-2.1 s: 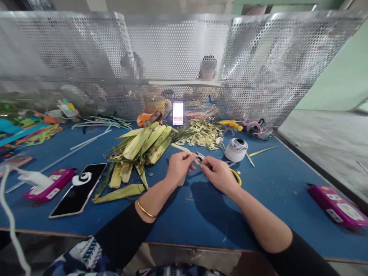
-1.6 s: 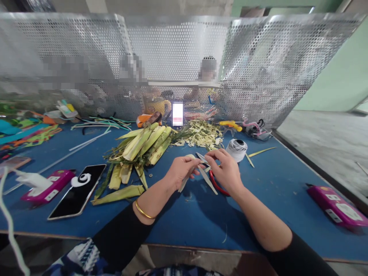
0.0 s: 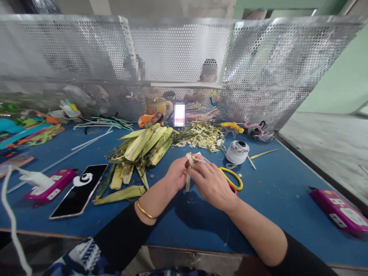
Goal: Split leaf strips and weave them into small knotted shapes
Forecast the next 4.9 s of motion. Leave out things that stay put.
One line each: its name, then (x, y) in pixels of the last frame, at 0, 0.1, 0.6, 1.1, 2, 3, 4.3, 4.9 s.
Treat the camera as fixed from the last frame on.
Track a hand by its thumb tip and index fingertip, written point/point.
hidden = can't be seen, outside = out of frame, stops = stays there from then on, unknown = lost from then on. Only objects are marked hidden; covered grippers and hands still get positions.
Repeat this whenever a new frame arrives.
pale woven leaf strip knot: (190, 160) (192, 161) (196, 162) (199, 161) (203, 163) (204, 165) (202, 159) (203, 160)
left hand: (195, 153)/(199, 157) (197, 155)/(202, 159) (197, 156)/(204, 160) (196, 157)/(204, 159) (205, 161)/(209, 170) (207, 163)/(205, 168) (204, 162)/(201, 163) (204, 163)/(202, 164)
right hand: (193, 176)/(190, 175) (190, 180)/(189, 182) (205, 160)/(204, 163) (202, 163)/(202, 164) (208, 160)/(207, 166) (207, 161)/(210, 170) (209, 159)/(208, 160) (209, 164)/(214, 171)

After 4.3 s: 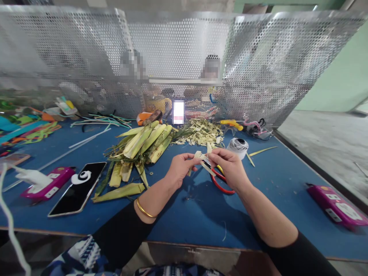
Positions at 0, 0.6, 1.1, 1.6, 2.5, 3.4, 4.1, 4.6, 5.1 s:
pale woven leaf strip knot: (201, 156) (202, 158) (203, 159) (204, 161) (207, 171) (201, 159) (204, 161) (207, 172) (211, 176)
left hand: (204, 160)/(200, 161) (204, 160)/(201, 161) (206, 162)/(204, 162) (208, 164)/(206, 165) (202, 172)/(205, 175) (202, 161)/(202, 162) (205, 167)/(205, 169) (207, 176)/(208, 179) (216, 182)/(210, 185)
right hand: (208, 156)/(208, 158) (208, 162)/(214, 168) (207, 163)/(211, 169) (206, 160)/(207, 159) (206, 164)/(207, 166) (205, 161)/(207, 163) (208, 161)/(206, 157) (204, 162)/(205, 166) (210, 152)/(213, 157)

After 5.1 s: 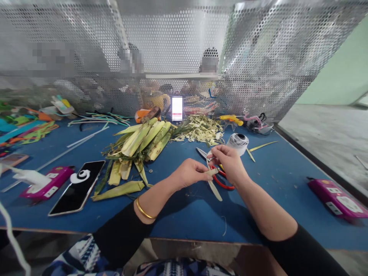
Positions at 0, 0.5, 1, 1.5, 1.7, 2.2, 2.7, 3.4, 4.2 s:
pale woven leaf strip knot: (211, 172) (204, 158) (201, 156) (199, 153) (196, 151) (197, 153) (195, 151) (201, 159) (205, 165)
left hand: (215, 178)/(210, 182) (207, 160)/(205, 165) (203, 159)/(202, 163) (205, 158)/(203, 158) (201, 156)/(201, 156) (200, 154)/(199, 156) (201, 154)/(197, 155) (204, 153)/(204, 162) (208, 162)/(208, 170)
right hand: (210, 148)/(212, 153) (207, 154)/(205, 156) (210, 151)/(207, 153) (195, 168)/(193, 171) (196, 170)/(193, 174) (192, 182)/(188, 186) (201, 158)/(205, 165) (205, 152)/(206, 159) (204, 153)/(206, 163)

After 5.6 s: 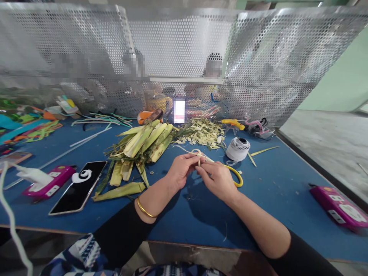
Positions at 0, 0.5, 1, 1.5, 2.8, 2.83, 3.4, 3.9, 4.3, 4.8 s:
pale woven leaf strip knot: (198, 156) (201, 155) (200, 157) (208, 165) (199, 155) (199, 155) (208, 160) (211, 162) (211, 166) (206, 163)
left hand: (203, 157)/(203, 158) (204, 156)/(199, 161) (198, 148)/(201, 158) (211, 165)/(208, 170) (202, 156)/(202, 155) (202, 156)/(203, 156) (205, 159)/(206, 161) (209, 161)/(212, 166) (214, 168)/(208, 172) (211, 168)/(207, 174)
right hand: (200, 165)/(201, 175) (204, 161)/(208, 172) (209, 152)/(206, 166) (209, 155)/(212, 161) (208, 155)/(206, 160) (209, 154)/(207, 158) (211, 152)/(213, 159) (209, 154)/(212, 163) (209, 157)/(210, 162) (204, 161)/(209, 167)

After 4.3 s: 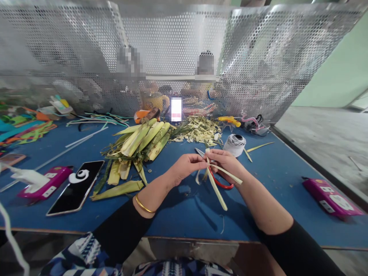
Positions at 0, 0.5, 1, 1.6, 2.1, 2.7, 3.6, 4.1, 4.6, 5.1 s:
pale woven leaf strip knot: (208, 163) (203, 159) (202, 161) (190, 152) (192, 153) (199, 155) (191, 151) (203, 155) (199, 154) (195, 152)
left hand: (210, 164)/(205, 168) (208, 164)/(204, 170) (203, 161)/(203, 171) (191, 148)/(196, 148) unknown
right hand: (206, 153)/(207, 159) (200, 157)/(206, 164) (205, 156)/(205, 159) (196, 165)/(194, 167) (191, 171)/(187, 173) (206, 154)/(207, 158) (200, 161)/(193, 154) (207, 153)/(209, 161) (203, 155)/(205, 157) (204, 160)/(199, 157)

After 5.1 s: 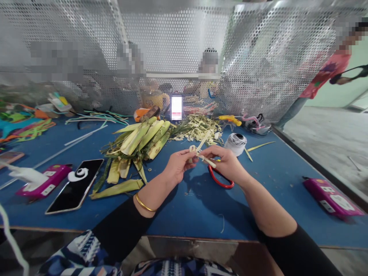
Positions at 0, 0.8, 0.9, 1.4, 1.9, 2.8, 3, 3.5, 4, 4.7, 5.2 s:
pale woven leaf strip knot: (195, 151) (201, 156) (201, 156) (203, 161) (209, 169) (204, 165) (206, 161) (207, 161) (188, 153) (187, 149) (184, 149)
left hand: (198, 153)/(197, 153) (201, 158)/(203, 156) (202, 159)/(204, 157) (202, 163)/(204, 165) (207, 172)/(209, 177) (212, 169)/(207, 176) (207, 163)/(205, 169) (207, 165)/(204, 169) (193, 146)/(195, 148) (192, 148)/(195, 149) (191, 146)/(191, 148)
right hand: (205, 160)/(199, 157) (205, 157)/(206, 163) (205, 158)/(207, 164) (205, 159)/(204, 156) (208, 152)/(210, 158) (205, 151)/(206, 154) (211, 146)/(214, 146) (208, 151)/(211, 154) (192, 158)/(192, 163) (189, 157)/(191, 165) (192, 158)/(192, 161)

